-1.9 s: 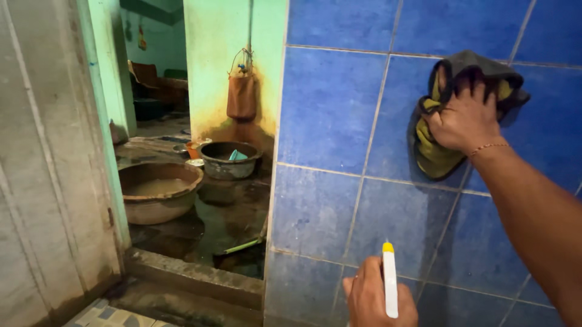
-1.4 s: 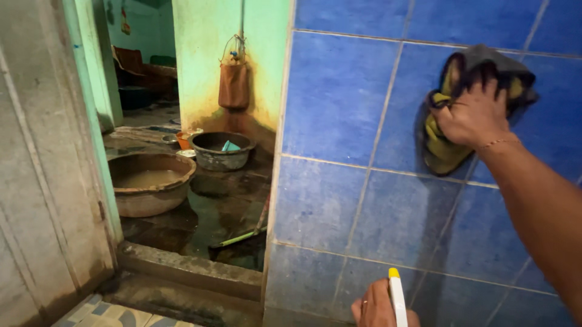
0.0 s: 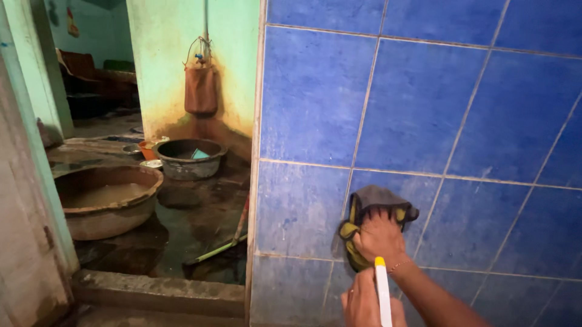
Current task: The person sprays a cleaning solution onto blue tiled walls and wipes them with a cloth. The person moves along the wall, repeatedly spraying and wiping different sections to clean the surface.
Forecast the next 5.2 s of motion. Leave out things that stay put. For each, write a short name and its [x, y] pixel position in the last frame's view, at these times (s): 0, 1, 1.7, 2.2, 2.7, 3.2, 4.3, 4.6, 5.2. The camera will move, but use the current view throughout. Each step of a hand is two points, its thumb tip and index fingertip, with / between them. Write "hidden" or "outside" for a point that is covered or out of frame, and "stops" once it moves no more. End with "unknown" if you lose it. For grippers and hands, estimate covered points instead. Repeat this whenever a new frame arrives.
gray and yellow cloth: [376, 221] [399, 210] [402, 235] [432, 174] [412, 194] [366, 230] [343, 211] [351, 132] [329, 214]
white spray bottle with yellow nozzle: [384, 297] [397, 317] [411, 286] [418, 274] [376, 274] [344, 262] [302, 260] [300, 253] [299, 248]
left hand: [388, 298]/[375, 271] [399, 318]/[392, 290] [416, 282]/[407, 259] [424, 270]/[414, 249] [381, 272]/[377, 251] [351, 260]/[347, 238] [307, 259]/[304, 237] [306, 252]/[302, 233] [306, 246]/[303, 226]
right hand: [354, 232]/[365, 217] [375, 204]/[392, 174] [383, 241]/[388, 231] [397, 171]/[419, 148] [378, 178]/[405, 161] [341, 245]/[350, 231] [314, 209]/[325, 195] [317, 128]/[335, 106] [305, 235]/[309, 231]

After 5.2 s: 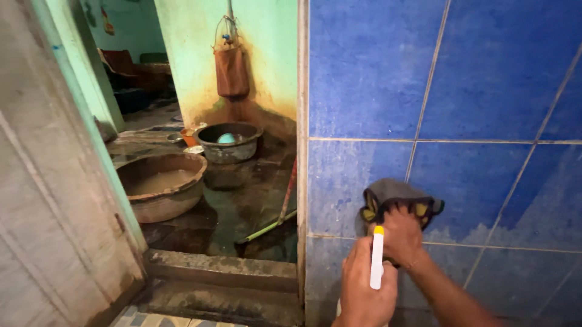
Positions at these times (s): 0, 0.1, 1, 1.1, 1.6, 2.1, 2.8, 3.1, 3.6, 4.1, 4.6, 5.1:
gray and yellow cloth: [399, 211] [404, 199] [383, 192] [393, 146] [366, 173] [380, 95] [362, 200] [365, 89] [366, 172] [363, 175] [431, 85] [428, 205]
white spray bottle with yellow nozzle: [376, 265] [376, 264] [365, 262] [365, 260] [360, 258] [358, 257] [351, 259] [350, 252] [349, 253] [349, 258] [359, 252] [366, 252]
left hand: [386, 263]/[380, 239] [385, 261]/[378, 241] [374, 259]/[366, 237] [372, 259]/[366, 237] [367, 256]/[361, 234] [367, 253]/[359, 232] [362, 256]/[355, 239] [358, 251]/[352, 231] [356, 249]/[350, 228] [358, 255]/[354, 238] [369, 248]/[364, 231] [378, 249]/[375, 228]
right hand: [372, 235]/[376, 229] [376, 210]/[386, 211] [361, 202]/[366, 194] [362, 150]/[379, 141] [344, 185]/[350, 175] [344, 101]/[359, 80] [346, 211]/[340, 190] [334, 98]/[342, 69] [346, 179]/[348, 157] [342, 188]/[346, 172] [393, 87]/[416, 58] [404, 203]/[412, 178]

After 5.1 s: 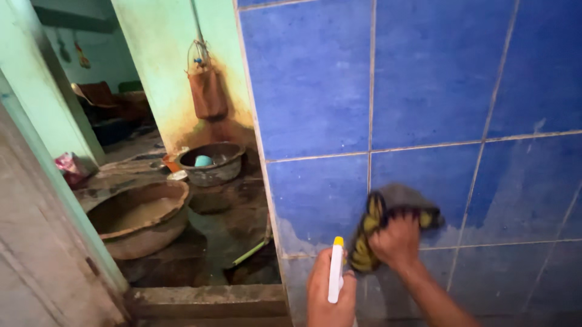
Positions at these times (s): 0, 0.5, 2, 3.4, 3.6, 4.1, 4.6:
gray and yellow cloth: [394, 222] [440, 105] [442, 208] [473, 228] [505, 178] [482, 213] [495, 218]
white spray bottle with yellow nozzle: [336, 277] [361, 292] [422, 265] [461, 270] [467, 267] [447, 271] [443, 276]
left hand: [346, 272]/[341, 253] [370, 289]/[369, 268] [440, 269]/[435, 248] [485, 276]/[480, 257] [489, 278]/[484, 255] [465, 279]/[462, 256] [461, 284]/[458, 258]
right hand: [372, 221]/[377, 197] [396, 97]/[433, 59] [402, 193]/[433, 176] [433, 214]/[461, 197] [467, 158]/[496, 140] [460, 183]/[485, 177] [486, 192]/[513, 192]

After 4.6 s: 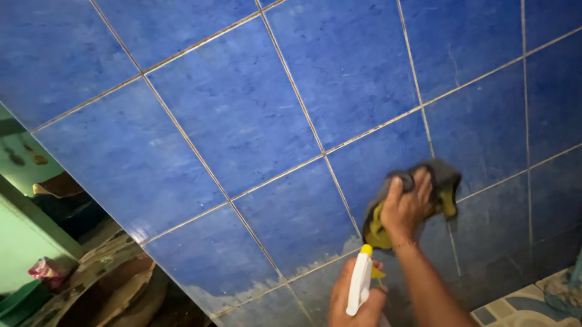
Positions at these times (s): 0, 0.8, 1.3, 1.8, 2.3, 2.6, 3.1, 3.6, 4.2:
gray and yellow cloth: [414, 200] [413, 209] [410, 158] [350, 183] [368, 190] [405, 161] [406, 171] [434, 182] [392, 159]
white spray bottle with yellow nozzle: [361, 287] [355, 291] [354, 287] [358, 288] [369, 292] [374, 290] [370, 290] [354, 292] [354, 283]
left hand: [380, 291]/[373, 262] [374, 294]/[369, 267] [374, 291]/[369, 265] [378, 292]/[373, 264] [389, 299]/[384, 269] [395, 296]/[387, 265] [390, 295]/[383, 262] [372, 295]/[366, 266] [372, 292]/[367, 266]
right hand: [395, 177]/[423, 166] [408, 173]/[434, 171] [382, 143]/[402, 122] [312, 188]/[322, 170] [319, 196]/[319, 168] [385, 148]/[396, 121] [367, 162]/[381, 138] [419, 174]/[452, 140] [359, 139]/[379, 111]

